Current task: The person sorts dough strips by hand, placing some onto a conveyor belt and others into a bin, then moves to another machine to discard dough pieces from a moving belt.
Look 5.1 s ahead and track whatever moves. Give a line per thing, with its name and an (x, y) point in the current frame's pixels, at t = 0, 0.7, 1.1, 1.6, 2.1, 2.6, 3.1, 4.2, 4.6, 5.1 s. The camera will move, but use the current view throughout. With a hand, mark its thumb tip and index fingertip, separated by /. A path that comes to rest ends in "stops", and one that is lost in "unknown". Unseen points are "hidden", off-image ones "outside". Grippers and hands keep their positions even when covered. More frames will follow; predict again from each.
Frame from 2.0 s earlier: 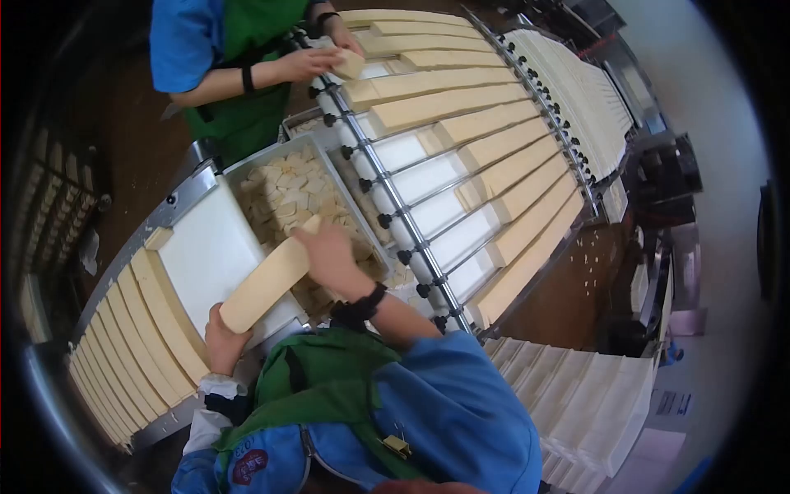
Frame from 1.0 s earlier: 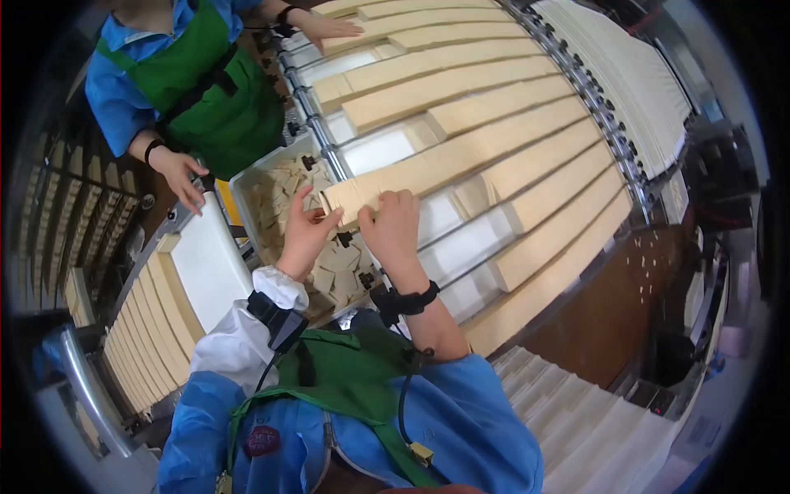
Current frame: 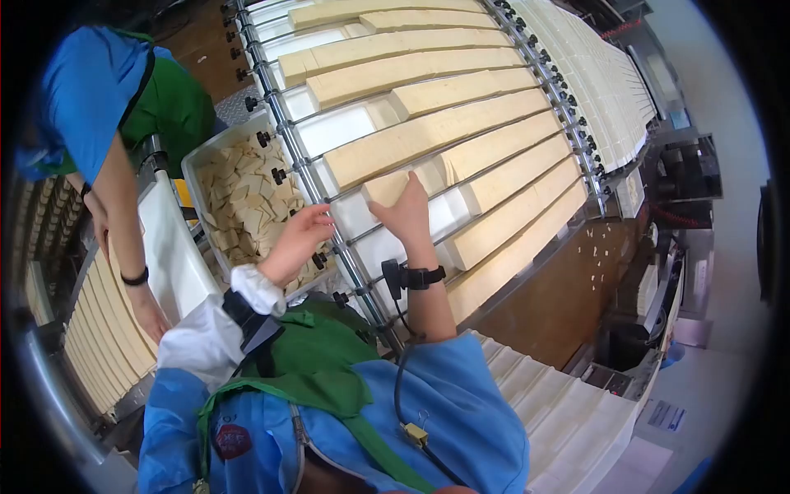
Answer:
long beige dough strip: hidden hidden hidden hidden (123, 302) (126, 309) (124, 299) (299, 271) (390, 252) (444, 221)
short block of dough slices: (389, 190) (403, 182) (418, 178) (426, 172) hidden hidden hidden hidden hidden hidden
left hand: (329, 232)/(329, 207) (386, 215)/(393, 191) (401, 208)/(410, 186) (351, 224)/(357, 207) (178, 313)/(176, 304) (168, 358)/(154, 345) (155, 349)/(149, 332) (252, 323)/(239, 275) (350, 311)/(340, 266) (365, 260)/(362, 226)
right hand: (376, 200)/(412, 174) (408, 176)/(429, 183) (423, 181)/(463, 184) (395, 183)/(444, 154) (316, 170)/(333, 134) (108, 271)/(100, 249) (108, 260)/(107, 240) (368, 254)/(364, 222) (445, 235)/(436, 201) (381, 265)/(378, 236)

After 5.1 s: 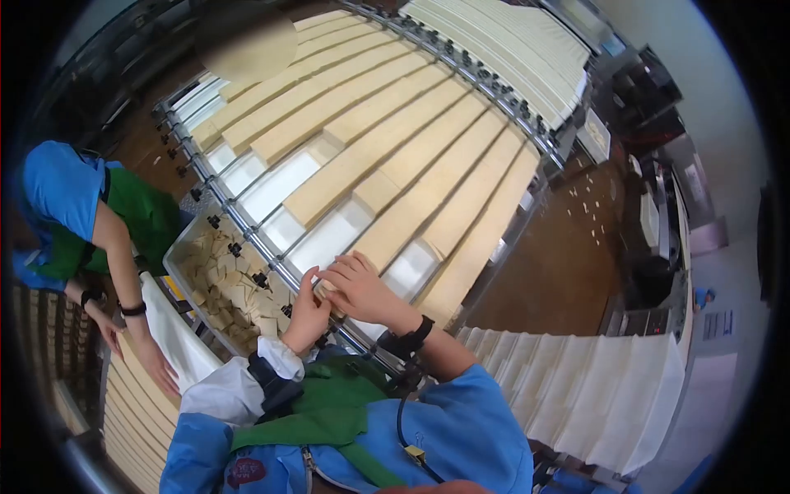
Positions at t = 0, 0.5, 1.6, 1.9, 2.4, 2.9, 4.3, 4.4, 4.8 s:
long beige dough strip: (384, 238) (380, 228) (358, 250) (358, 250) (358, 250) (358, 250) hidden hidden hidden
long beige dough strip: hidden (127, 407) (137, 402) (136, 402) (145, 378) (168, 348) (279, 165) (275, 169) (303, 151)
small dough end piece: (323, 288) (243, 330) hidden hidden hidden hidden hidden hidden hidden
left hand: (330, 298)/(318, 268) (244, 336)/(219, 301) (194, 432)/(180, 428) (184, 435)/(176, 421) (187, 422)/(166, 405) (183, 388)/(163, 372) (244, 205)/(226, 197) (238, 210)/(220, 198) (210, 308)/(203, 272)
right hand: (338, 298)/(324, 272) (325, 297)/(308, 269) (127, 378)/(114, 361) (124, 372)/(115, 358) (139, 335)/(137, 305) (200, 312)/(183, 300) (234, 203)/(227, 184) (235, 206)/(225, 192) (240, 206)/(234, 198)

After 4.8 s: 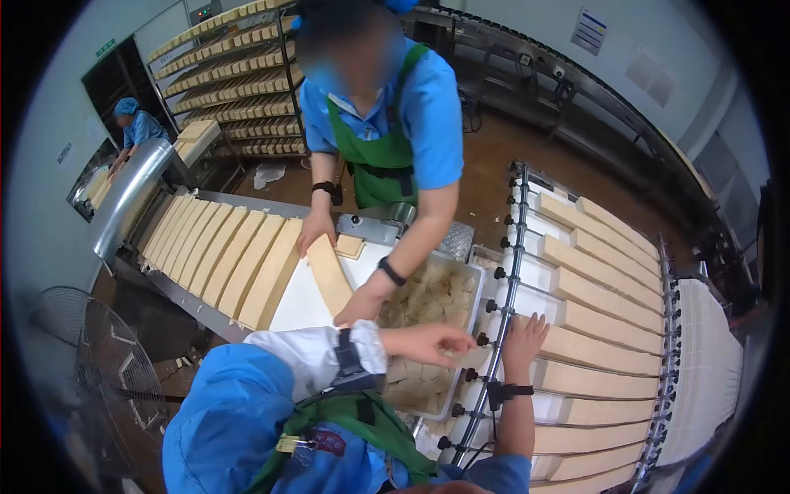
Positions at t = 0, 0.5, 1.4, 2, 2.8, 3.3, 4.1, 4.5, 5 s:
long beige dough strip: (574, 347) (584, 381) (584, 381) (584, 381) (584, 381) (584, 381) hidden hidden hidden
long beige dough strip: (272, 272) (272, 272) (272, 272) (271, 272) (320, 298) (415, 378) (547, 415) (550, 416) (552, 406)
small dough end piece: hidden hidden hidden hidden hidden hidden (493, 390) (476, 380) hidden
left hand: (451, 367)/(476, 345) (331, 344)/(333, 339) (276, 346)/(260, 322) (258, 329)/(260, 311) (284, 332)/(285, 297) (355, 369)/(371, 338) (497, 402)/(501, 378) (468, 392)/(485, 371) (330, 347)/(333, 326)
right hand: (515, 326)/(516, 317) (465, 382)/(496, 365) (353, 329)/(369, 296) (285, 248)/(301, 231) (352, 290)/(379, 278) (452, 403)/(473, 382) (522, 408)/(542, 398) (486, 411)/(493, 400) (480, 412)/(487, 404)

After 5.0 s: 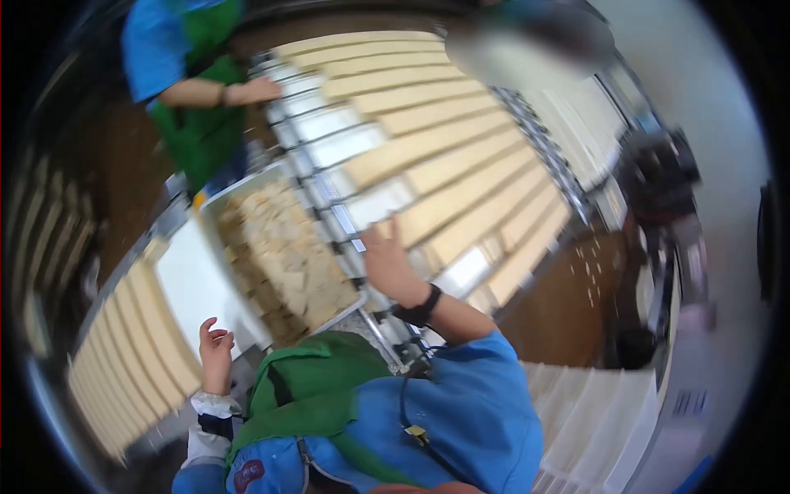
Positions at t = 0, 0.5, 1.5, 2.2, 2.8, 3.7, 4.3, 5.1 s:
long beige dough strip: (167, 315) (156, 328) (191, 306) (435, 305) (463, 284) (478, 260) (463, 268) (482, 265)
small dough end piece: hidden hidden hidden hidden (417, 318) (381, 307) hidden hidden
left hand: (229, 335)/(214, 319) (208, 385)/(187, 375) (208, 351)/(183, 330) (407, 353)/(395, 319) (426, 323)/(414, 298) (369, 313)/(366, 284) (382, 329)/(384, 317) (449, 306)/(450, 296)
right hand: (373, 262)/(372, 251) (145, 300)/(134, 276) (221, 280)/(212, 242) (469, 288)/(460, 260) (473, 236)/(497, 239) (424, 296)/(450, 267) (497, 236)/(511, 238) (500, 230)/(516, 237)

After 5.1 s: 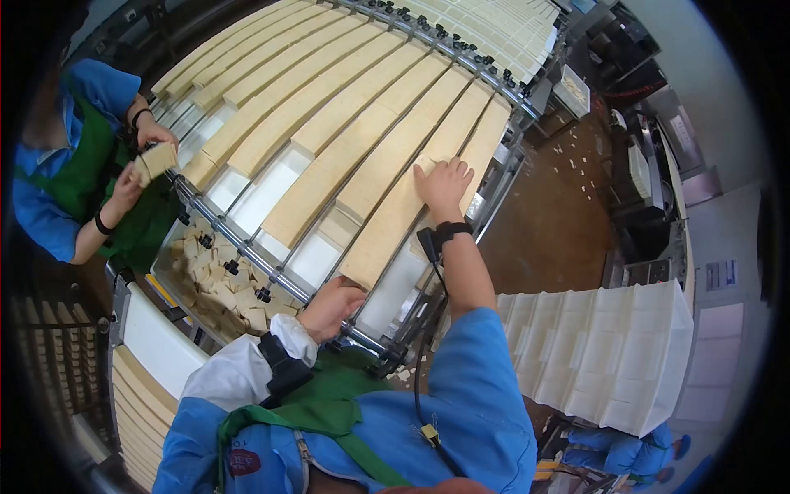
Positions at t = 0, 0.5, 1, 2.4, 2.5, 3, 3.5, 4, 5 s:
long beige dough strip: (386, 227) (385, 226) (404, 196) (394, 193) stops
long beige dough strip: hidden hidden hidden (170, 390) (172, 388) (171, 381) (189, 359) (261, 321) (389, 304)
left hand: (365, 292)/(368, 277) (365, 291)/(368, 278) (332, 294)/(337, 290) (192, 438)/(184, 430) (191, 440)/(183, 430) (187, 431)/(179, 420) (188, 413)/(165, 401) (220, 391)/(197, 356) (368, 390)/(356, 351)
right hand: (416, 168)/(442, 168) (415, 171)/(453, 160) (345, 281)/(360, 228) (129, 390)/(114, 369) (129, 387)/(115, 365) (125, 381)/(115, 363) (166, 345)/(151, 322) (266, 311)/(244, 286) (395, 238)/(426, 234)

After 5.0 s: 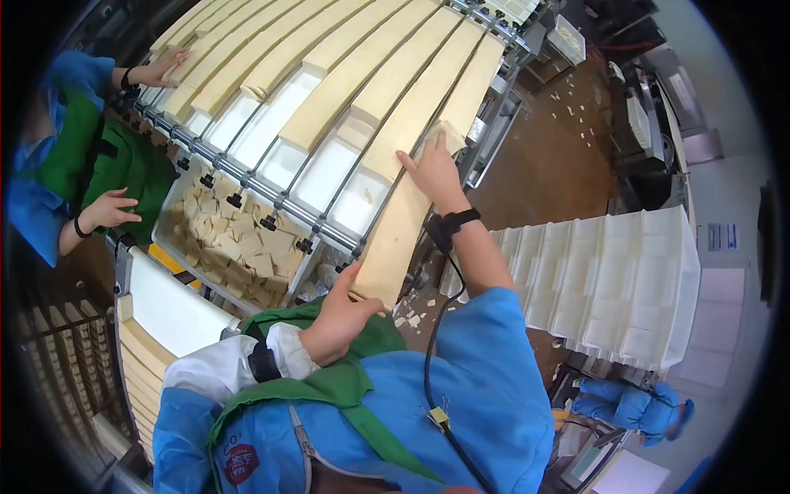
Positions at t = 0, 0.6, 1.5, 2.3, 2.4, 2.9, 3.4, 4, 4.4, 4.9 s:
long beige dough strip: (397, 228) (405, 215) (419, 180) (421, 166) (419, 167) (410, 155) stops
long beige dough strip: hidden hidden hidden hidden hidden (164, 357) (164, 357) (163, 356) (167, 320) (181, 244)
small dough end piece: hidden (444, 133) (404, 214) hidden hidden hidden hidden hidden hidden hidden
left hand: (383, 302)/(368, 266) (383, 283)/(371, 251) (387, 248)/(368, 230) (239, 290)/(232, 269) (239, 304)/(233, 286) (224, 328)/(217, 313) (213, 394)/(200, 391) (193, 395)/(188, 382) (199, 368)/(176, 361) (181, 304)/(155, 292)
right hand: (400, 153)/(430, 150) (405, 138)/(435, 144) (401, 222)/(392, 196) (393, 257)/(374, 243) (393, 257)/(374, 243) (377, 256)/(358, 248) (153, 360)/(135, 348) (131, 346)/(120, 329) (135, 294)/(134, 259) (197, 197)/(174, 190)

